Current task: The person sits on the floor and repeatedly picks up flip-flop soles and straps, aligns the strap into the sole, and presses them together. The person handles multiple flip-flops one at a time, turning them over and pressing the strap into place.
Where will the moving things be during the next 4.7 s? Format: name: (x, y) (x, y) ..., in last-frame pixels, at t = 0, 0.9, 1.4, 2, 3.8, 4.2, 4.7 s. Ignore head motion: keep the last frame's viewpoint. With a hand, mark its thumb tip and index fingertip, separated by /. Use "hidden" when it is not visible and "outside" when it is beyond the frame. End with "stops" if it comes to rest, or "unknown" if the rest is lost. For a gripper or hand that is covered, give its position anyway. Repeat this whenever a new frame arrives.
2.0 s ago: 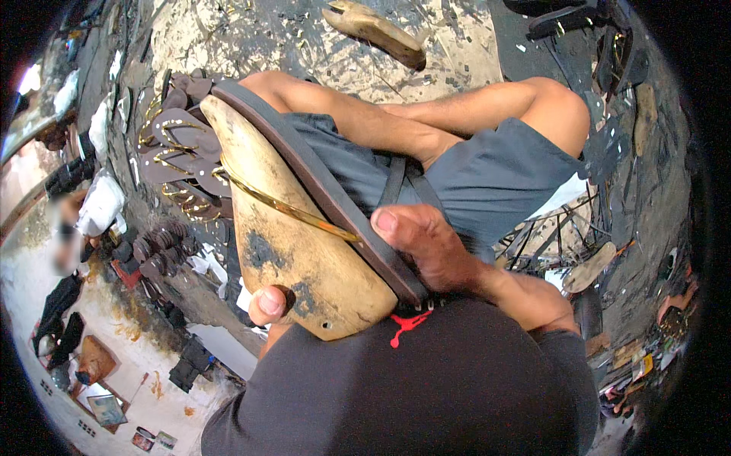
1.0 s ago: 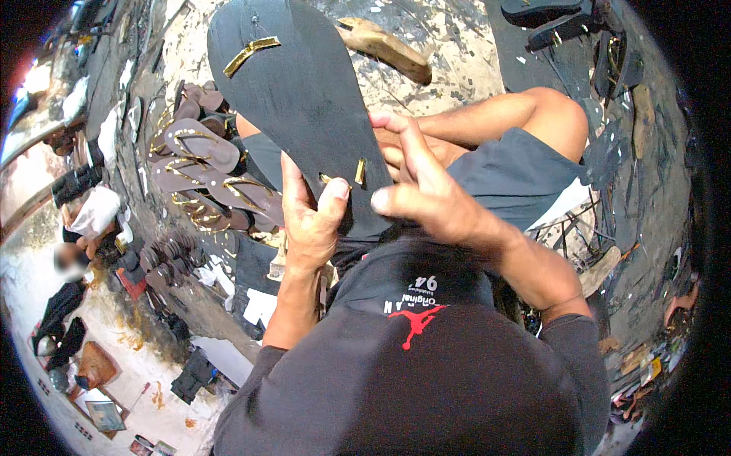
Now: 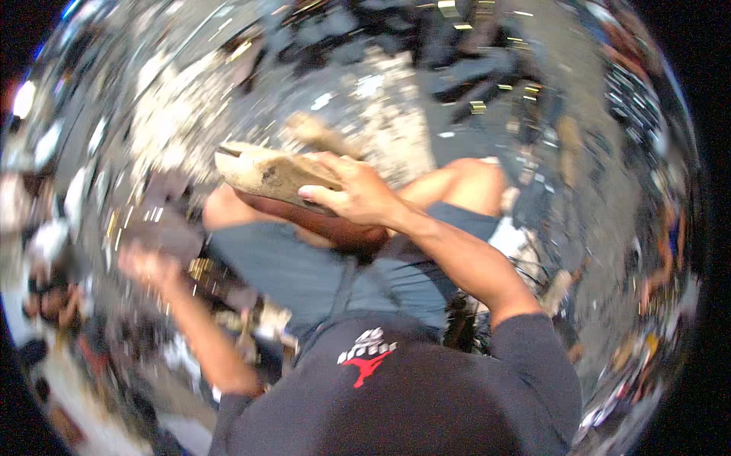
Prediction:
wooden shoe last: (274, 177) (395, 114) stops
wooden shoe last: (322, 136) (322, 136) (322, 136) (322, 136) (261, 195) (280, 236) (293, 298)
brown flip-flop with gold strap: (166, 234) (171, 219) stops
brown flip-flop with gold strap: hidden (555, 128) (376, 127) (332, 258) (218, 166) (291, 197) (324, 266)
left hand: (142, 243)/(133, 236) (120, 244)/(115, 238) (339, 93)/(308, 59) (331, 246)/(322, 236) (134, 156)/(159, 102) (288, 253)/(221, 201) (274, 343)/(258, 266)
right hand: (306, 193)/(306, 160) (536, 150)/(545, 154) (413, 208)/(410, 189) (335, 232)/(326, 224) (301, 255)/(319, 199) (341, 293)/(337, 226) (364, 289)/(367, 318)

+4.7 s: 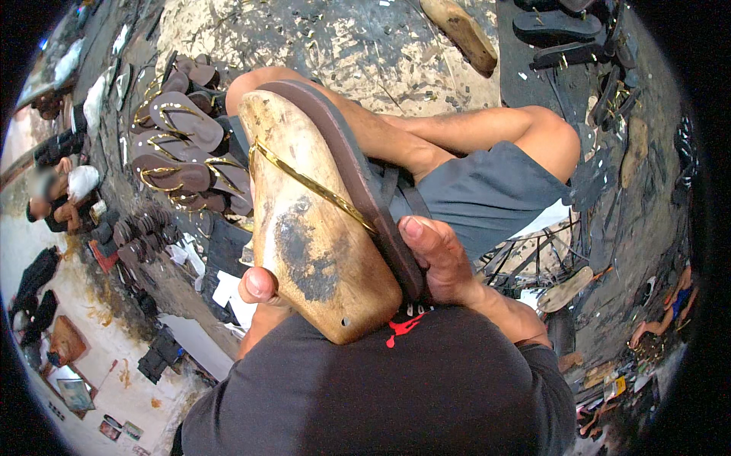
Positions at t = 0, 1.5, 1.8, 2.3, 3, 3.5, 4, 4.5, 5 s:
wooden shoe last: (311, 222) (327, 147) (294, 161) (336, 87) (368, 41) (395, 44) stops
brown flip-flop with gold strap: (354, 182) (384, 83) (326, 94) (314, 77) (158, 137) (168, 145) stops
brown flip-flop with gold strap: hidden hidden hidden hidden hidden hidden outside outside (382, 158)
left hand: (277, 285)/(273, 175) (254, 216)/(220, 103) (230, 113)/(262, 60) (342, 152)/(301, 96) (135, 143)/(130, 144) (156, 85)/(160, 70) (186, 101)/(191, 80) (311, 6)/outside (373, 147)/(373, 113)
right hand: (399, 221)/(394, 256) (408, 122)/(369, 123) (384, 179)/(317, 138) (343, 146)/(363, 83) (375, 38)/(381, 40) outside outside (427, 21)/outside (385, 115)/(381, 105)

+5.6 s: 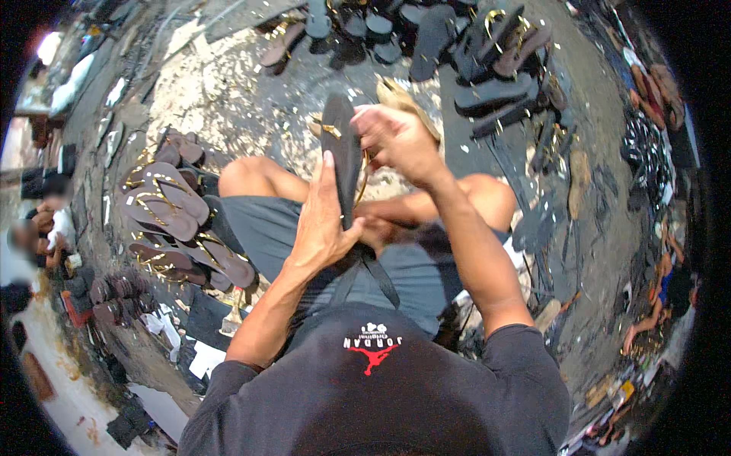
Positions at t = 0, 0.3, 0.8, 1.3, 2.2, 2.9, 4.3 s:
wooden shoe last: (402, 103) (403, 114) (317, 149) (297, 165) (290, 276) hidden (413, 119)
brown flip-flop with gold strap: (339, 160) (285, 149) (273, 145) (258, 154) (325, 256) (301, 155) (153, 242)
left hand: (365, 211)/(327, 155) (278, 165)/(284, 152) (282, 181)/(275, 147) (248, 133)/(224, 96) (278, 343)/(262, 229) (315, 220)/(293, 171) (117, 249)/(117, 246)
right hand: (358, 122)/(352, 119) (406, 129)/(417, 120) (332, 204)/(352, 164) (314, 226)/(333, 177) (365, 283)/(365, 314) (335, 234)/(345, 182) (421, 114)/(426, 111)

